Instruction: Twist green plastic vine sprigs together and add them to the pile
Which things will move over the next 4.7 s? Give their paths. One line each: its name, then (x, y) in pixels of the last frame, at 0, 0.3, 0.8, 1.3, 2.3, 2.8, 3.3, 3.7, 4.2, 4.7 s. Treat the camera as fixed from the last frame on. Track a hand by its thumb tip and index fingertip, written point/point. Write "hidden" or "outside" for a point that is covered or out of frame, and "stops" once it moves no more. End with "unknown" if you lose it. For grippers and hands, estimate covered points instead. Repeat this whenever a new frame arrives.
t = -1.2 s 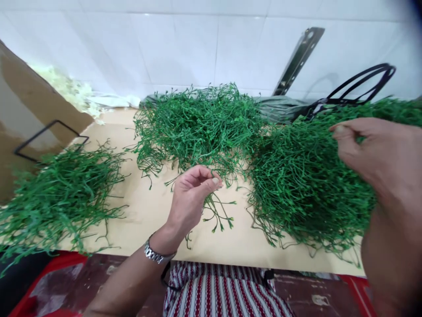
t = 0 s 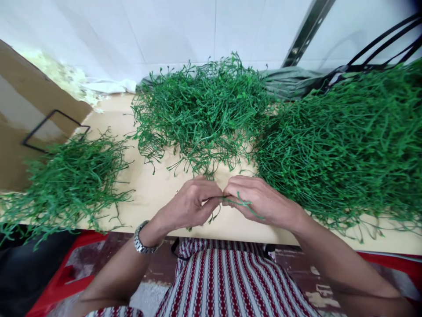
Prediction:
green plastic vine sprig bunch: (226, 201) (226, 222) (215, 203) (213, 197) (218, 203) (215, 223) (212, 213) (210, 223) (208, 201) (214, 204)
left hand: (219, 198)/(224, 209) (212, 216)/(211, 232) (217, 198)/(221, 200) (216, 193)/(213, 193) (215, 197)/(216, 200) (219, 221)/(214, 231) (220, 210)/(219, 210) (222, 221)/(220, 224) (216, 194)/(213, 195) (220, 192)/(216, 191)
right hand: (230, 197)/(231, 205) (240, 213)/(239, 224) (225, 193)/(226, 201) (214, 196)/(213, 196) (221, 196)/(223, 204) (224, 221)/(234, 229) (219, 211)/(223, 219) (225, 222)/(226, 230) (226, 192)/(227, 199) (214, 202)/(209, 201)

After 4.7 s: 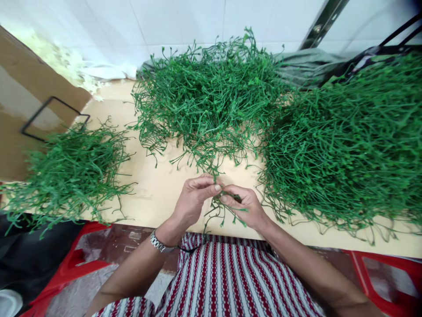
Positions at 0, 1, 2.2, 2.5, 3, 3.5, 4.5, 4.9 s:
green plastic vine sprig bunch: (219, 201) (221, 196) (236, 187) (247, 173) (247, 178) (242, 180) (242, 190) (239, 202)
left hand: (227, 189)/(222, 187) (220, 195)/(220, 196) (238, 190)/(221, 197) (255, 164)/(243, 171) (254, 170)/(253, 166) (243, 174)/(241, 176) (255, 188)/(243, 191) (254, 199)/(239, 201)
right hand: (219, 199)/(213, 197) (227, 197)/(225, 203) (269, 207)/(274, 213) (273, 158)/(264, 170) (247, 175)/(248, 179) (245, 177)/(241, 175) (249, 189)/(245, 192) (245, 200)/(245, 208)

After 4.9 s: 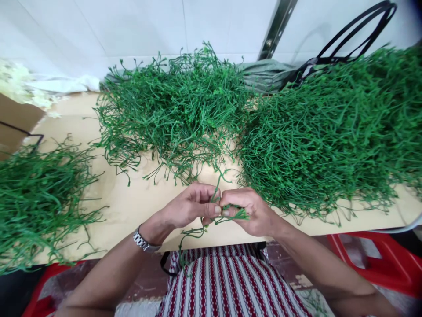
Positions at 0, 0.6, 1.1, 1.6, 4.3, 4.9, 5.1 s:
green plastic vine sprig bunch: (215, 215) (202, 201) (203, 201) (220, 195) hidden hidden hidden
left hand: (227, 210)/(216, 212) (211, 187)/(204, 190) (214, 180)/(206, 188) (216, 176)/(212, 186) (4, 161)/(12, 163) (162, 140)/(177, 136) (166, 147)/(174, 145)
right hand: (221, 211)/(223, 219) (262, 170)/(258, 176) (218, 200)/(209, 185) (221, 191)/(214, 184) (247, 153)/(241, 150) (184, 140)/(186, 145) (194, 102)/(187, 104)

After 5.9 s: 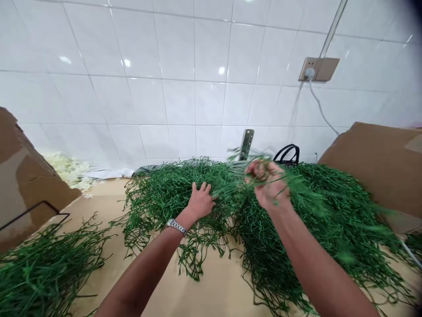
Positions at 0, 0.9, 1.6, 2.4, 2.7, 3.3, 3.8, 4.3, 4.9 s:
green plastic vine sprig bunch: (261, 174) (246, 242) (203, 278) (229, 287) (230, 287) (230, 294) (233, 293) (238, 300) outside
small green plastic vine sprig: hidden hidden (204, 309) outside (181, 309) stops
left hand: (215, 202)/(219, 195) (198, 193)/(199, 196) (194, 290)/(199, 294) (174, 316)/(183, 311) (200, 307)/(210, 296) (225, 302)/(230, 304) (230, 303)/(237, 304) (231, 297)/(237, 299) (227, 305)/(235, 316)
right hand: (257, 163)/(256, 171) (231, 234)/(229, 245) (221, 291)/(209, 280) (238, 291)/(231, 289) (239, 293)/(232, 293) (238, 293)/(230, 289) (235, 291)/(225, 285) (237, 293)/(230, 292) (237, 303)/(238, 314)

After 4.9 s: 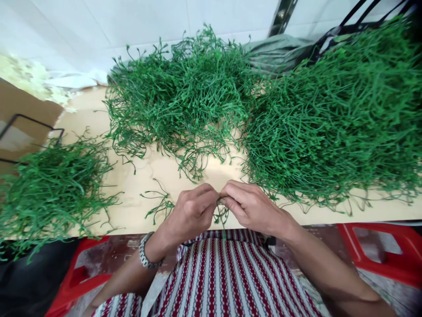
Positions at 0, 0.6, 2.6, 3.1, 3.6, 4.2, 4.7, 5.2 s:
green plastic vine sprig bunch: (222, 210) (223, 236) (228, 190) (221, 195) (213, 202) (224, 179) (224, 167) (209, 175)
left hand: (213, 200)/(221, 206) (225, 227)/(218, 238) unknown
right hand: (223, 199)/(224, 205) (224, 221)/(230, 228) (216, 193)/(219, 189) unknown

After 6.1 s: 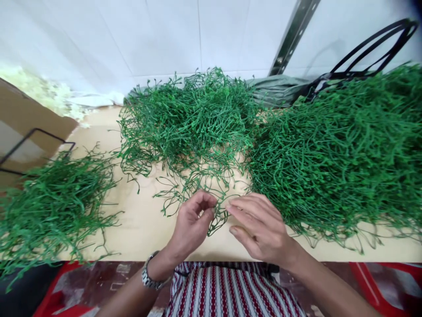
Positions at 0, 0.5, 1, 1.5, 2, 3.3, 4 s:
green plastic vine sprig bunch: (219, 211) (225, 215) (222, 216) (226, 215) (225, 228) (227, 236) (229, 208)
left hand: (213, 208)/(215, 208) (216, 217)/(221, 220) (223, 214)/(216, 215) (220, 217)/(218, 217) (223, 223)/(222, 221) unknown
right hand: (232, 226)/(227, 210) (228, 218)/(219, 206) (230, 218)/(225, 212) (238, 219)/(230, 215) (225, 226)/(218, 217) (249, 251)/(248, 258) (229, 206)/(225, 206)

